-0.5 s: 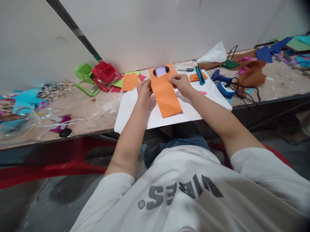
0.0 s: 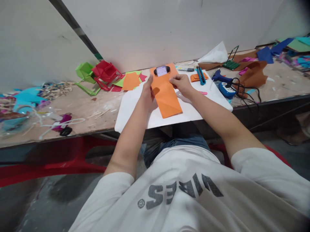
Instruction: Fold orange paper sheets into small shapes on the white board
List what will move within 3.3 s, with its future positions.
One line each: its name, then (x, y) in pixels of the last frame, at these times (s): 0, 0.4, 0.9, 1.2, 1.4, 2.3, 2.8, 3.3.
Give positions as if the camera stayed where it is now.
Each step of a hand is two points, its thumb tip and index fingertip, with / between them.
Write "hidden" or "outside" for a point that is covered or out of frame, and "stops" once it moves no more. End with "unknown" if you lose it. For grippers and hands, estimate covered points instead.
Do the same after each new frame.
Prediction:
left hand: (152, 73)/(160, 78) (162, 82)/(159, 82) (164, 84)/(159, 84) (164, 84)/(159, 84) (158, 78)/(154, 85) (158, 79)/(154, 86) (157, 78)/(152, 87) (159, 80)/(155, 88)

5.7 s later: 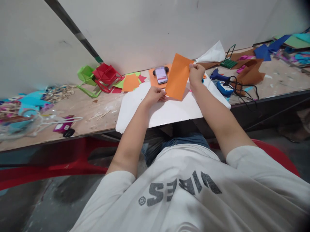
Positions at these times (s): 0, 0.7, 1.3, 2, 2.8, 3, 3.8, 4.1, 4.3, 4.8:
folded orange paper sheet: (179, 77) (155, 81) (161, 84) (162, 88) (165, 89) (165, 87) (167, 91) (165, 88) stops
left hand: (168, 91)/(164, 94) (136, 67)/(157, 76) (159, 80)/(161, 80) (157, 78)/(156, 82) (160, 85)/(159, 85) (159, 86)/(159, 83) (161, 88)/(157, 83) (163, 84)/(152, 75) stops

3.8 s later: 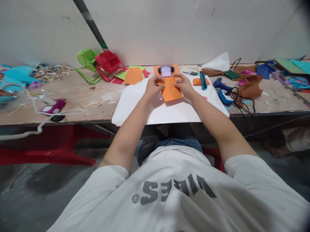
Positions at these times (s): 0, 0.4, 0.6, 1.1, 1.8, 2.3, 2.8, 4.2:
folded orange paper sheet: (170, 90) (169, 87) (169, 87) (169, 86) (170, 84) (170, 85) (167, 75) (165, 93)
left hand: (164, 87)/(162, 81) (167, 83)/(158, 72) (167, 83)/(158, 72) (167, 84)/(159, 73) (166, 89)/(164, 78) (176, 90)/(173, 78) (170, 76)/(166, 65) (170, 100)/(172, 91)
right hand: (171, 85)/(173, 77) (170, 83)/(174, 83) (169, 81)/(175, 83) (169, 80)/(175, 82) (175, 81)/(175, 79) (173, 82)/(170, 82) (173, 66)/(169, 64) (171, 90)/(170, 95)

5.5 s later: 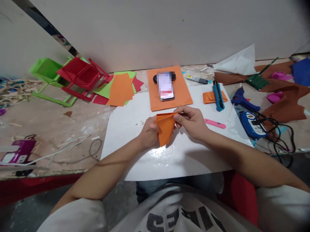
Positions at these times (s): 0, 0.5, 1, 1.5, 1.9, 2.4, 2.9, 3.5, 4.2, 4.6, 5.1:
folded orange paper sheet: (165, 128) (165, 131) (165, 132) (165, 132) (164, 133) (164, 133) (165, 133) (167, 132) (169, 129) (172, 123) (173, 123)
left hand: (152, 120)/(175, 124) (151, 121)/(173, 125) (163, 122)/(164, 124) (160, 121)/(165, 124) (156, 123)/(166, 125) (161, 124)/(171, 124) (169, 126)/(169, 123) (168, 124)/(168, 124) (164, 120)/(160, 115) (167, 121)/(162, 114) (163, 114)/(161, 116)
right hand: (169, 119)/(174, 117) (169, 122)/(172, 122) (169, 123)/(169, 123) (168, 126)/(169, 123) (167, 126)/(170, 124) (168, 125)/(172, 124) (166, 124)/(170, 124) (169, 125)/(170, 123) (171, 117)/(175, 120) stops

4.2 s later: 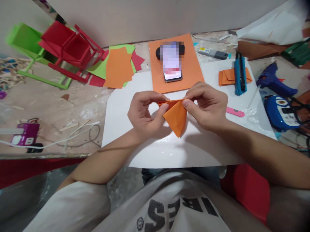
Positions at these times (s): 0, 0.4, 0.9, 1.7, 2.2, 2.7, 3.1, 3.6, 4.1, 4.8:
folded orange paper sheet: (176, 116) (178, 109) (180, 108) (179, 106) (176, 105) (176, 113) (176, 111) stops
left hand: (169, 104)/(164, 98) (173, 105)/(167, 97) (167, 97)/(165, 100) (169, 107)/(162, 87) (168, 97)/(163, 93) (173, 105)/(171, 97) (174, 110)/(168, 96) (173, 102)/(169, 100) (171, 101)/(164, 100) (172, 104)/(165, 102)
right hand: (178, 101)/(183, 104) (181, 102)/(182, 105) (179, 100)/(183, 102) (190, 89)/(190, 92) (186, 92)/(186, 93) (174, 100)/(181, 102) (174, 99)/(184, 103) (175, 106)/(185, 106) (177, 102)/(186, 105) (177, 104)/(183, 104)

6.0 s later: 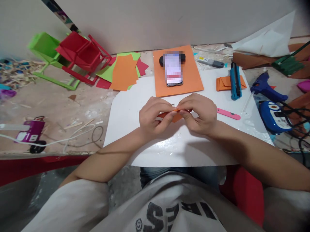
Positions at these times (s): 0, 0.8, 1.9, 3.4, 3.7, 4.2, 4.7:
folded orange paper sheet: (176, 115) (177, 99) (182, 98) (182, 88) (179, 85) stops
left hand: (177, 113)/(172, 111) (171, 90)/(161, 101) (181, 113)/(170, 122) (185, 108)/(177, 114) (184, 103)/(172, 112) (181, 108)/(172, 112) (179, 108)/(172, 113)
right hand: (176, 113)/(175, 113) (184, 85)/(190, 94) (185, 82)/(193, 88) (174, 99)/(176, 100) (170, 102)/(178, 108) (186, 83)/(189, 100) (206, 65)/(199, 85)

